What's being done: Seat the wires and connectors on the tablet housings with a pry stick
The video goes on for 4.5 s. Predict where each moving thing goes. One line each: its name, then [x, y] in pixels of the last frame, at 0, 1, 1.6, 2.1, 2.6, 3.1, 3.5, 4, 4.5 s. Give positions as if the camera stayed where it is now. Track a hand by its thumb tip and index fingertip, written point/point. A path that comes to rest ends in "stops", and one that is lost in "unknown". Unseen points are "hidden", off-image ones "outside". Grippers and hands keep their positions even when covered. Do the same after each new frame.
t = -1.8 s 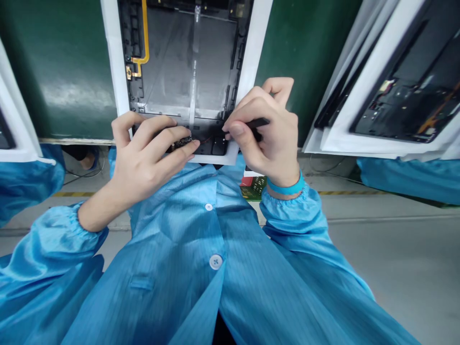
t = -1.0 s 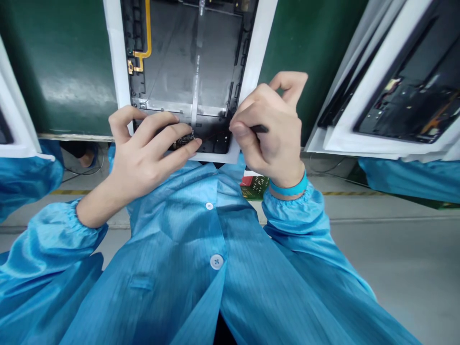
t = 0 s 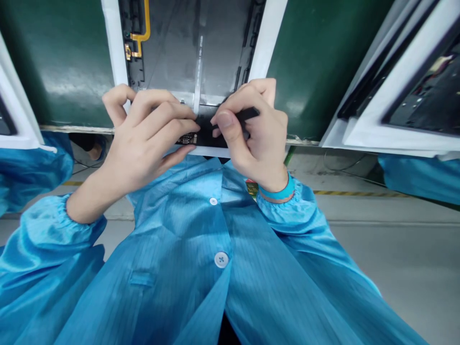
black pry stick: [239, 117] [238, 121] [237, 117] [238, 117] [233, 122] [226, 115] [234, 109] [261, 98] [271, 109]
black tablet housing on white sheet: [191, 56] [192, 62] [191, 59] [190, 59] [190, 60] [189, 55] [186, 54] [185, 52] [184, 43]
left hand: [191, 148]/[199, 127] [176, 142]/[196, 137] [187, 138]/[191, 135] [195, 132]/[189, 136] [190, 137]/[186, 140] [192, 140]/[180, 141] [200, 143]/[192, 133] [200, 150]/[196, 132] [198, 153]/[198, 132]
right hand: [221, 116]/[215, 130] [220, 120]/[214, 134] [217, 117]/[213, 132] [216, 115]/[214, 133] [206, 121]/[211, 135] [200, 111]/[210, 127] [207, 108]/[216, 126] [238, 91]/[236, 117] [261, 98]/[248, 124]

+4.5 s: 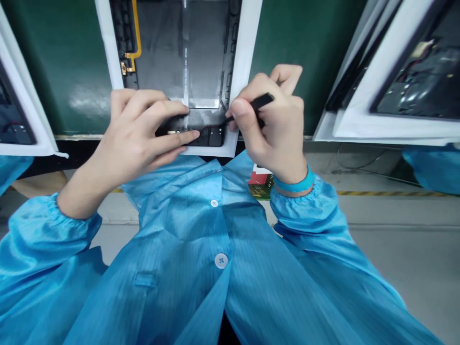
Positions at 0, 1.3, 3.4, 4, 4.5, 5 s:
black pry stick: [250, 108] [228, 82] [282, 64] [275, 56] [266, 55] [249, 33]
left hand: [191, 153]/[193, 134] outside unknown
right hand: [237, 99]/[234, 124] [226, 37]/[216, 95] outside/[246, 85] [302, 7]/[241, 68] [277, 12]/[233, 67] outside/[216, 59]

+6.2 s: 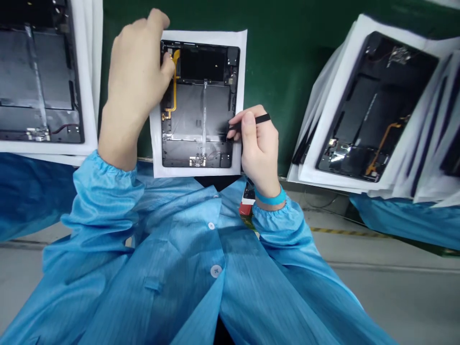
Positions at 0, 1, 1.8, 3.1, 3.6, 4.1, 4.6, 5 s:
black pry stick: [249, 123] [234, 139] [246, 145] [234, 153] [234, 152] [234, 151] [231, 151] [236, 147]
left hand: [163, 50]/[166, 26] [200, 165]/[210, 160] [201, 167]/[214, 158] [199, 165]/[207, 162] [197, 166]/[203, 162] stops
right hand: [247, 111]/[229, 127] [216, 137]/[222, 150] [233, 138]/[233, 152] [225, 152]/[217, 160] [224, 155]/[217, 158] [224, 151]/[217, 159] [219, 156]/[216, 160] [226, 150]/[222, 155]

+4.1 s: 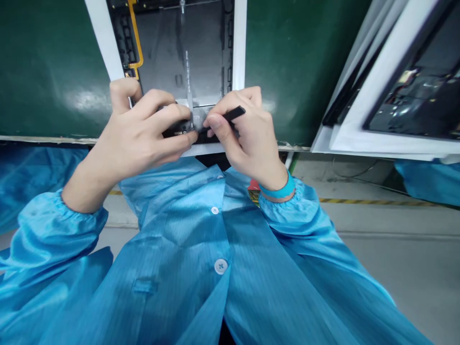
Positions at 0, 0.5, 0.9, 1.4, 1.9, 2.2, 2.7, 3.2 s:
black pry stick: [224, 118] [220, 118] [226, 111] [233, 113] [227, 114] [225, 112] [238, 100] [254, 99]
black tablet housing on white sheet: [178, 50] [175, 50] [173, 50] [176, 53] [181, 59] [180, 59] [177, 53] [174, 48]
left hand: [186, 147]/[191, 135] [182, 149]/[191, 136] [186, 148]/[191, 136] [186, 149]/[197, 133] [192, 143]/[199, 134] [188, 145]/[199, 133] [185, 150]/[201, 133] [194, 149]/[196, 130]
right hand: [206, 119]/[205, 133] [199, 128]/[204, 134] [206, 117]/[211, 127] [213, 118]/[212, 131] [205, 121]/[208, 129] [207, 118]/[209, 129] [219, 97]/[220, 117] [239, 88]/[231, 118]

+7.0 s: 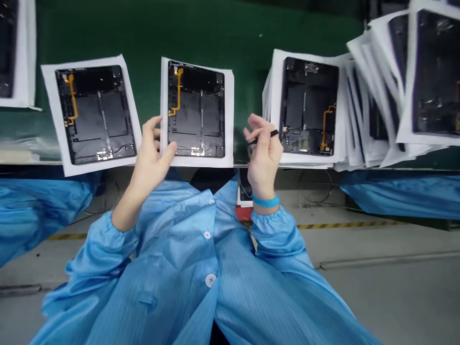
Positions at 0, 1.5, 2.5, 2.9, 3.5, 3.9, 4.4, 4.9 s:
black pry stick: [264, 137] [235, 132] [231, 129] [235, 130] [233, 132] [225, 138] stops
left hand: [176, 145]/[162, 120] [204, 156]/[211, 151] [205, 157]/[209, 151] [203, 160]/[213, 150] [206, 157]/[212, 150] [194, 160]/[200, 150] [195, 160]/[205, 155] [201, 151]/[204, 150]
right hand: [268, 126]/[246, 141] [229, 124]/[220, 142] [225, 120]/[219, 141] [231, 121]/[221, 140] [227, 126]/[221, 143] [220, 132]/[213, 145] [218, 134]/[213, 148] [215, 136]/[213, 147]

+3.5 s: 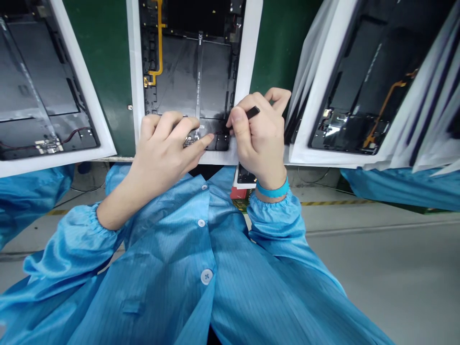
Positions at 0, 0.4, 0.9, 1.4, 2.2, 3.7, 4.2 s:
black pry stick: [246, 116] [231, 126] stops
black tablet housing on white sheet: [191, 62] [191, 69] [193, 78] [198, 77] [200, 65] [195, 67] [196, 68]
left hand: [202, 148]/[211, 137] [184, 154]/[194, 138] [187, 153]/[200, 146] [193, 144]/[199, 138] [189, 148]/[189, 142] [181, 160]/[194, 140] [183, 159]/[194, 139]
right hand: [238, 107]/[224, 129] [226, 118]/[212, 133] [222, 121]/[212, 138] [217, 121]/[212, 138] [223, 119]/[217, 139] stops

